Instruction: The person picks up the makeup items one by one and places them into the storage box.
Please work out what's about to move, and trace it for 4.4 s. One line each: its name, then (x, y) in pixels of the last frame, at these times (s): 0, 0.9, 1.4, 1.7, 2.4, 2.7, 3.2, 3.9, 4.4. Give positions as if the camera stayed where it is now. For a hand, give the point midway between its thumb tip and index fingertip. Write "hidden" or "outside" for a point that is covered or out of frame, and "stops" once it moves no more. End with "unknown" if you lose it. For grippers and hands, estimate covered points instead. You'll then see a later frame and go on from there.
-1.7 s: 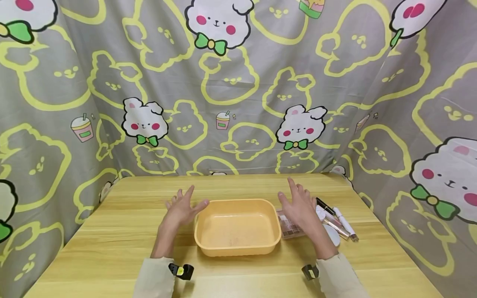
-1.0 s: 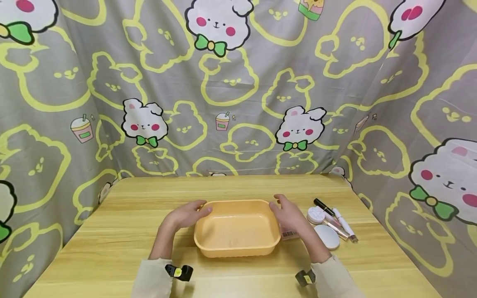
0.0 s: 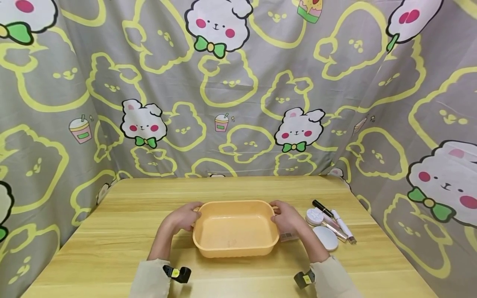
square eyeshadow palette: (288, 234) (288, 234) (288, 234) (288, 234) (288, 234) (288, 234) (288, 234) (288, 234) (288, 224)
right hand: (271, 213) (272, 212) (271, 212) (271, 212) (278, 206) (288, 202) (290, 209) (289, 222) (288, 225)

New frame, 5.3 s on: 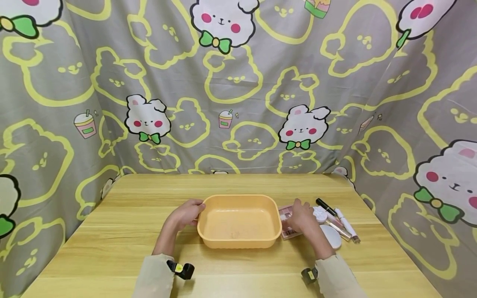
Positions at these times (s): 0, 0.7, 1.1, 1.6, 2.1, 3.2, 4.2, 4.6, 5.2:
square eyeshadow palette: (293, 221) (293, 218) (293, 217) (294, 216) (294, 214) (299, 204) (291, 196) (278, 200) (262, 210)
right hand: (293, 215) (295, 212) (298, 207) (303, 202) (302, 199) (311, 188) (304, 183) (290, 186) (271, 196)

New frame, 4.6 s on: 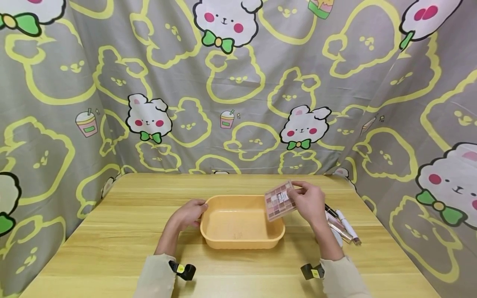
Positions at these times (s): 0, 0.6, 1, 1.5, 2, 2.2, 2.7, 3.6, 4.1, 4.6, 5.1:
square eyeshadow palette: (280, 201) (265, 211) (259, 215) (253, 217) (247, 218) (245, 219) (239, 220) (232, 222) (229, 223) stops
right hand: (292, 187) (272, 196) (267, 202) (260, 205) (253, 207) (250, 207) (247, 209) (244, 215) (242, 222) stops

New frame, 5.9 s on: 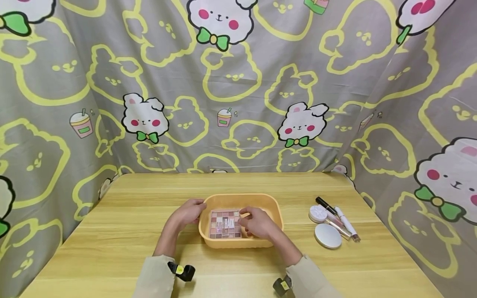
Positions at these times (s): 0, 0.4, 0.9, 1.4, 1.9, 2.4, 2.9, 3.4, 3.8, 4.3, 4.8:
right hand: (239, 219) (246, 209) (259, 200) (272, 192) (286, 188) (298, 188) (308, 192) (315, 197) (317, 203) (318, 213) (318, 216)

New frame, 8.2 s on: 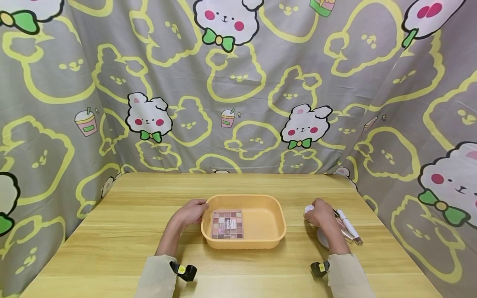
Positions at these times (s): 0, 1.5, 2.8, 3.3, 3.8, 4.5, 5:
small round white patterned compact: (313, 213) (305, 199) (288, 196) (280, 198) (271, 201) (262, 209) (258, 215)
right hand: (312, 212) (304, 199) (286, 195) (278, 197) (270, 201) (260, 211) (256, 219)

